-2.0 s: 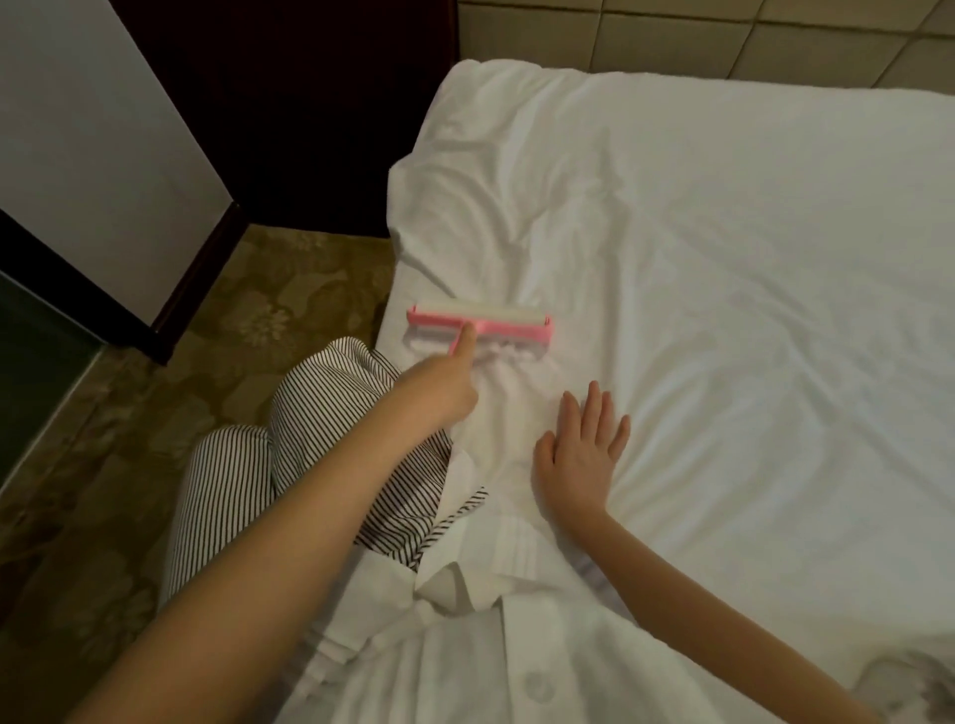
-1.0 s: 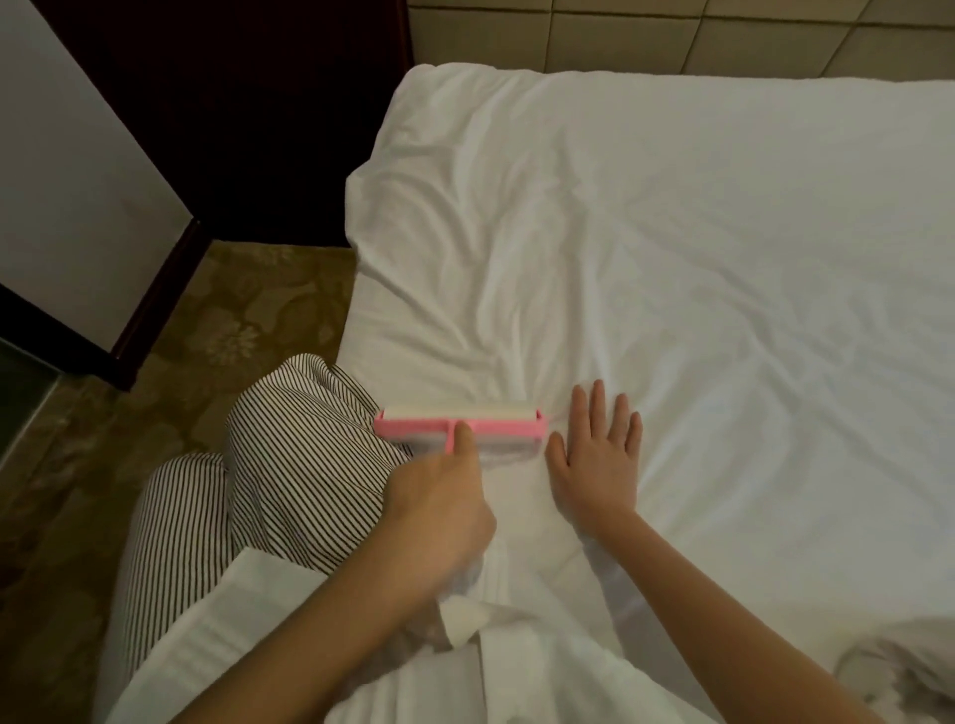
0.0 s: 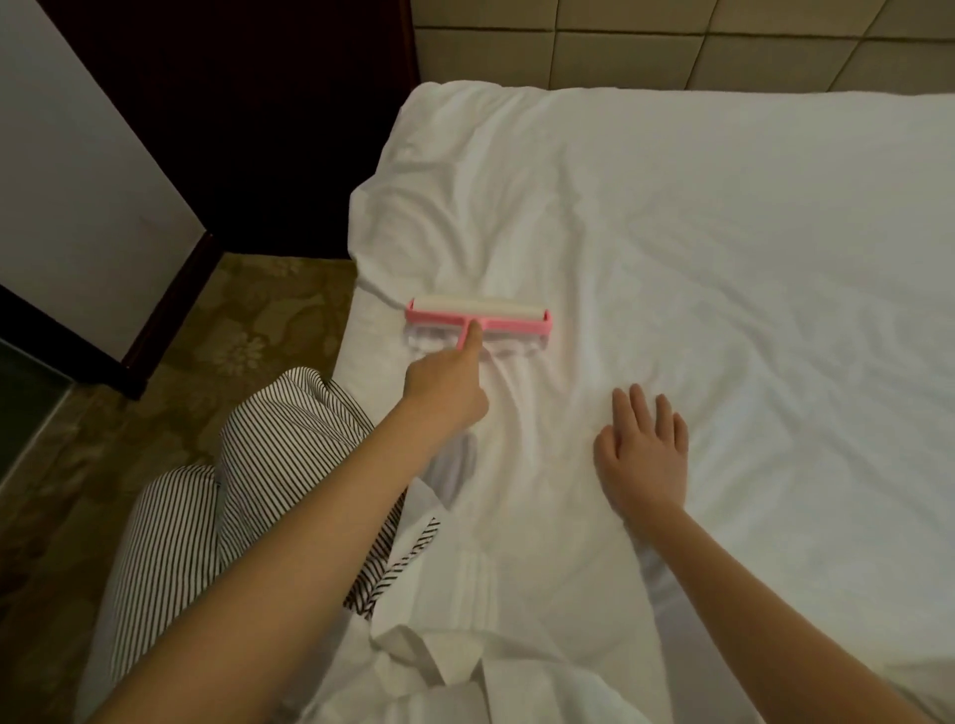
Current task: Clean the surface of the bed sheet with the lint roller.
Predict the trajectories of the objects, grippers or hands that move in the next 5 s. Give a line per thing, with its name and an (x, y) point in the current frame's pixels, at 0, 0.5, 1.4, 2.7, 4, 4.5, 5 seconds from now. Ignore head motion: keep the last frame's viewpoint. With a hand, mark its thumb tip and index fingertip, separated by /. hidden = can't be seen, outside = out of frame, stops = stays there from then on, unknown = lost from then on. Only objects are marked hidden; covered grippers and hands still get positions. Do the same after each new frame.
pink lint roller: (477, 319) (474, 434) (496, 384) (505, 364) (487, 450) (505, 385) (525, 346)
left hand: (470, 380)/(475, 309) (469, 498)/(479, 409) (469, 411)/(490, 387) (491, 426)/(500, 348) (458, 496)/(491, 422) (470, 442)/(504, 365) (518, 384)/(529, 338)
right hand: (614, 425)/(622, 387) (610, 428)/(620, 394) (608, 428)/(618, 401) (605, 428)/(616, 396) (622, 423)/(618, 394) (614, 432)/(616, 396) (606, 448)/(616, 410)

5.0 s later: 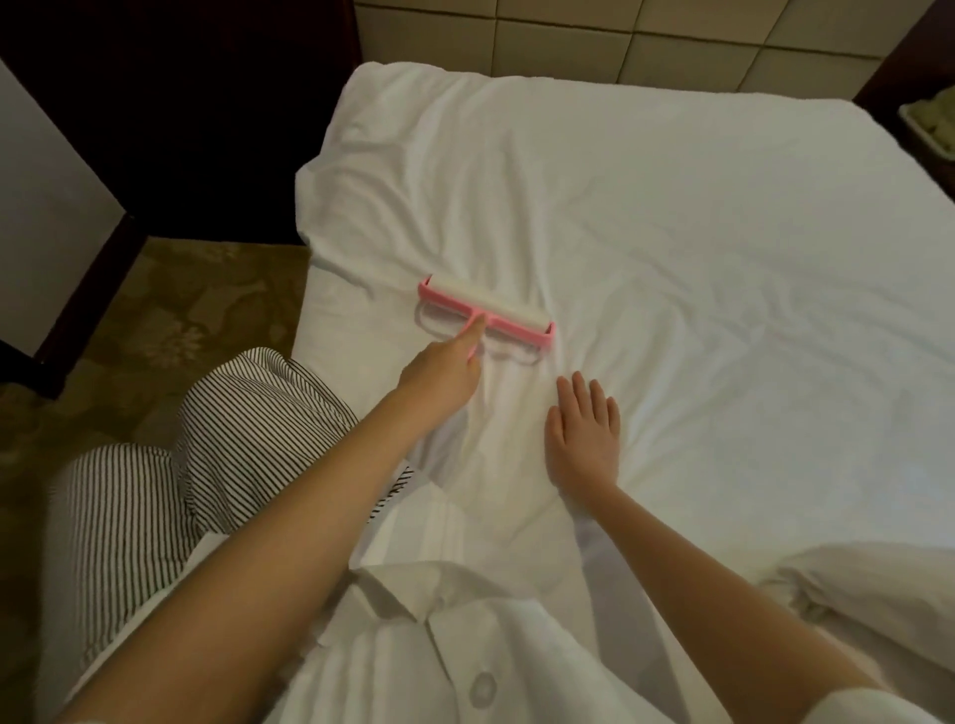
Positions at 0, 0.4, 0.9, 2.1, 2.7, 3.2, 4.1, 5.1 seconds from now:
pink lint roller: (485, 315) (464, 351) (510, 363) (577, 313) (590, 312) (612, 284) (503, 214) (482, 235)
left hand: (480, 350)/(488, 308) (448, 377)/(465, 332) (479, 399)/(512, 338) (553, 338)/(582, 294) (566, 338)/(594, 295) (592, 317)/(611, 271) (499, 248)/(500, 208) (476, 272)/(477, 227)
right hand: (559, 407)/(567, 374) (560, 409)/(566, 376) (657, 372)/(663, 345) (641, 378)/(657, 355) (641, 378)/(660, 354) (643, 378)/(665, 355) (561, 321)/(588, 292) (553, 278)/(576, 253)

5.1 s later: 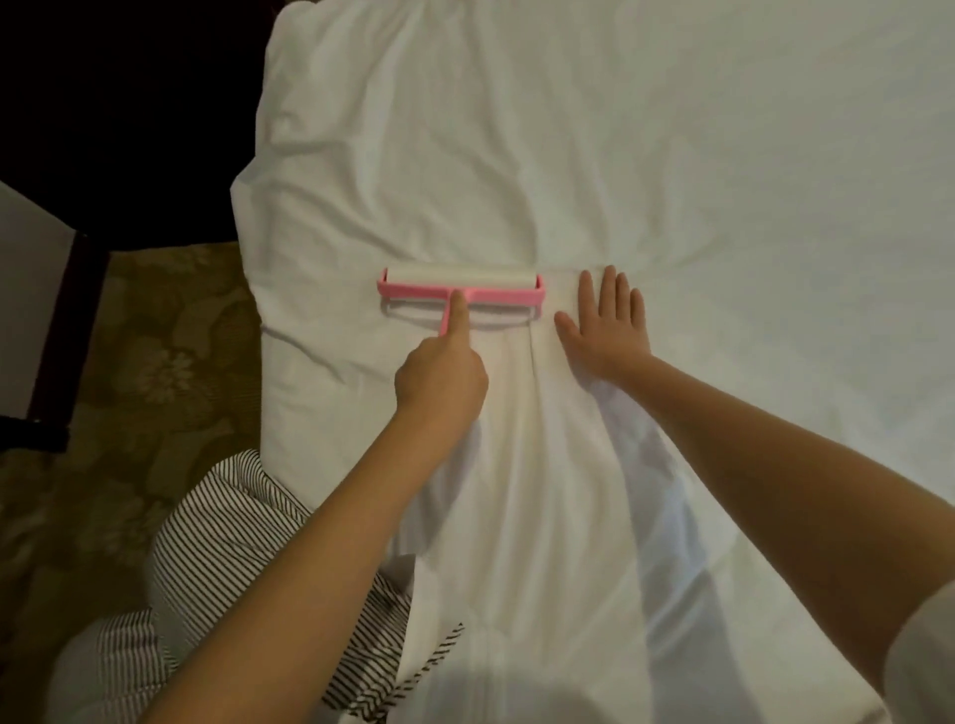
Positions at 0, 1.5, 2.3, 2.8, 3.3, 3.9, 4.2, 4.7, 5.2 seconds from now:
pink lint roller: (461, 293) (446, 421) (431, 503) (430, 430) (400, 456) (345, 479) (337, 454) (188, 719) outside
left hand: (459, 347)/(454, 280) (436, 486)/(441, 404) (425, 558)/(432, 475) (412, 503)/(435, 421) (373, 509)/(414, 437) (263, 514)/(361, 469) (232, 454)/(338, 434) (161, 595)/(236, 711) outside
right hand: (563, 310)/(591, 268) (534, 552)/(541, 469) (537, 555)/(553, 487) (541, 541)/(559, 492) (462, 553)/(513, 516) (339, 638)/(436, 616) (285, 637)/(377, 664) outside outside

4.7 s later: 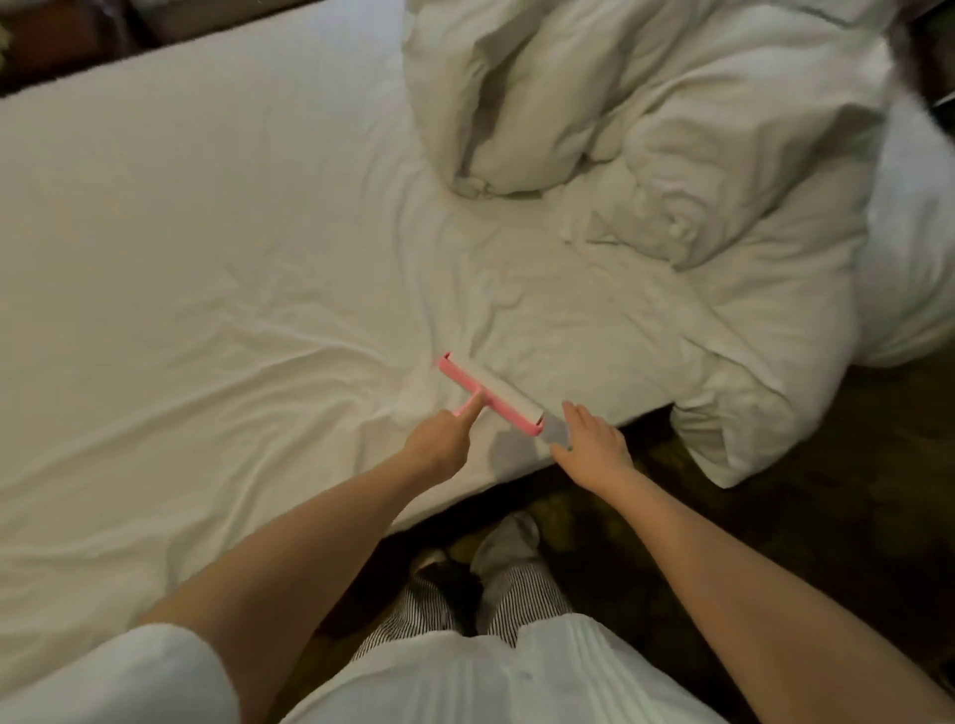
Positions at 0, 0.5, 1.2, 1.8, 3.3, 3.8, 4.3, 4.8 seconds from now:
pink lint roller: (489, 396) (567, 338) (587, 321) (559, 338) (412, 307) (481, 276) (481, 279) (445, 298)
left hand: (458, 427)/(484, 383) (538, 351)/(563, 325) (552, 338)/(592, 315) (523, 352)/(563, 334) (386, 326)/(407, 289) (455, 295)/(486, 268) (459, 303)/(487, 268) (413, 317)/(451, 291)
right hand: (549, 435)/(564, 393) (596, 402)/(625, 379) (538, 410)/(570, 438) (554, 453)/(548, 454) (481, 373)/(501, 365) (471, 378)/(492, 373) (470, 381)/(495, 378) (463, 383)/(501, 378)

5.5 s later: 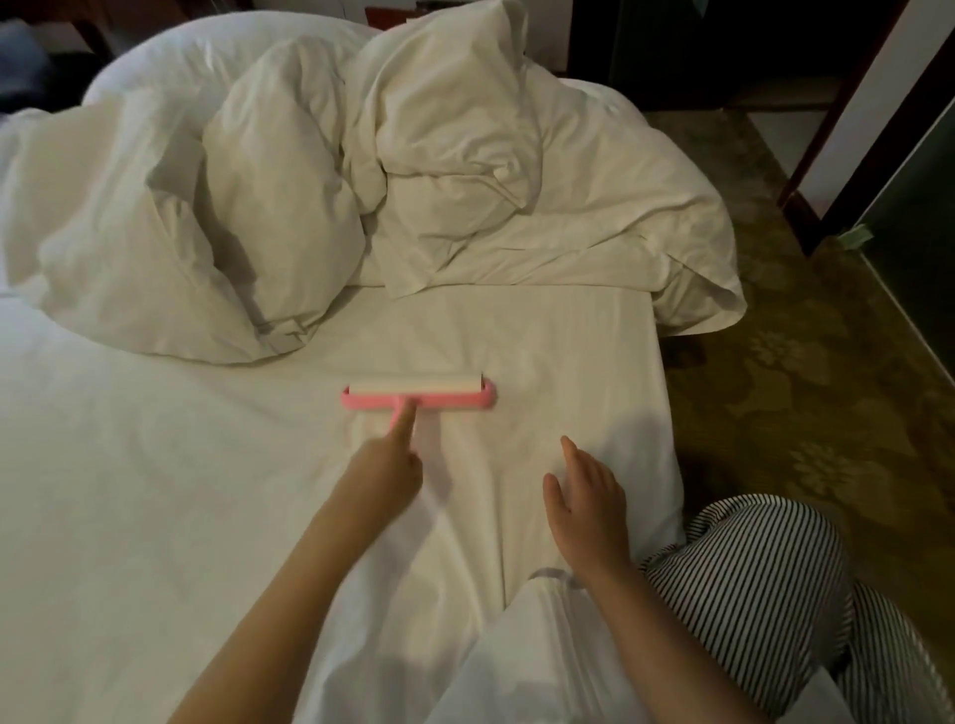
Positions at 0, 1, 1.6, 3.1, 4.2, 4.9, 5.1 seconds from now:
pink lint roller: (416, 397) (433, 337) (452, 291) (581, 326) (590, 391) (585, 434) (601, 351)
left hand: (404, 448)/(408, 383) (429, 383)/(433, 325) (451, 334)/(452, 286) (566, 384)/(575, 325) (584, 462)/(593, 382) (578, 509)/(594, 427) (585, 418)/(599, 352)
right hand: (548, 473)/(560, 439) (544, 470)/(549, 454) (563, 452)/(569, 435) (659, 433)/(660, 444) (672, 439)/(689, 427) (669, 451)/(687, 430) (670, 457)/(684, 431)

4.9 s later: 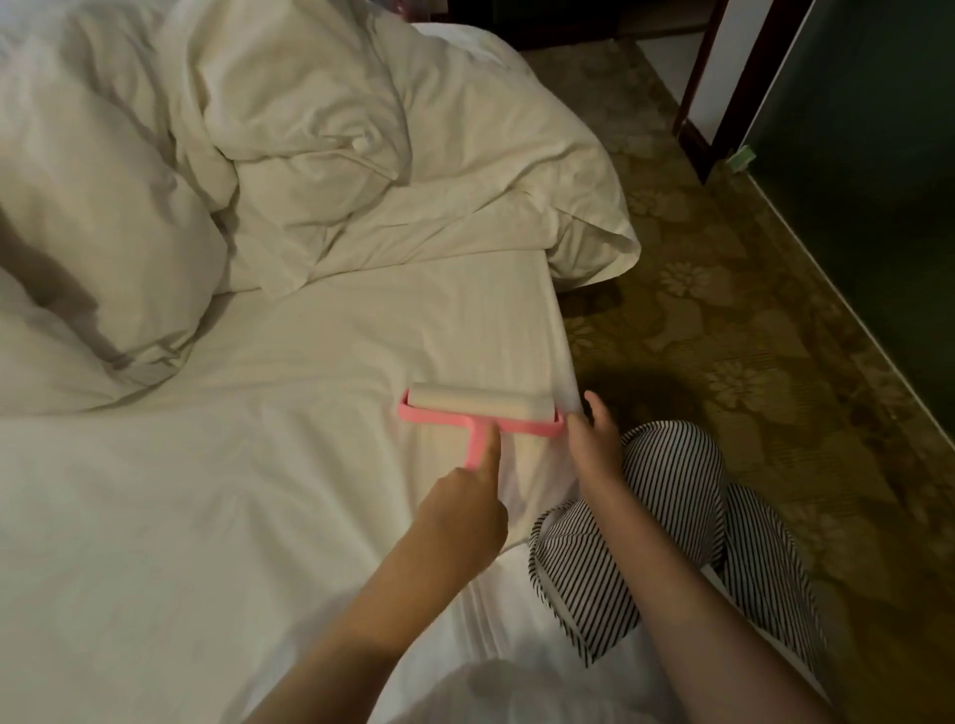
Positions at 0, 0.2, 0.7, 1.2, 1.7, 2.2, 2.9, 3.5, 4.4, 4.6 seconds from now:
pink lint roller: (480, 417) (489, 326) (364, 501) (378, 455) (385, 353) (213, 496) (234, 487) (244, 597) (248, 419) (248, 356)
left hand: (483, 493)/(489, 407) (484, 397)/(488, 326) (347, 590)/(325, 502) (371, 513)/(351, 435) (380, 396)/(365, 339) (202, 560)/(183, 487) (242, 567)/(206, 502) (253, 719)/(211, 633) (241, 478)/(225, 415) (250, 406)/(239, 348)
right hand: (572, 411)/(589, 386) (572, 418)/(585, 388) (484, 452)/(482, 405) (496, 467)/(500, 415) (489, 478)/(491, 428) (346, 584)/(351, 549) (399, 535)/(416, 495) (423, 503)/(428, 510) (394, 518)/(400, 473) (384, 516)/(386, 469)

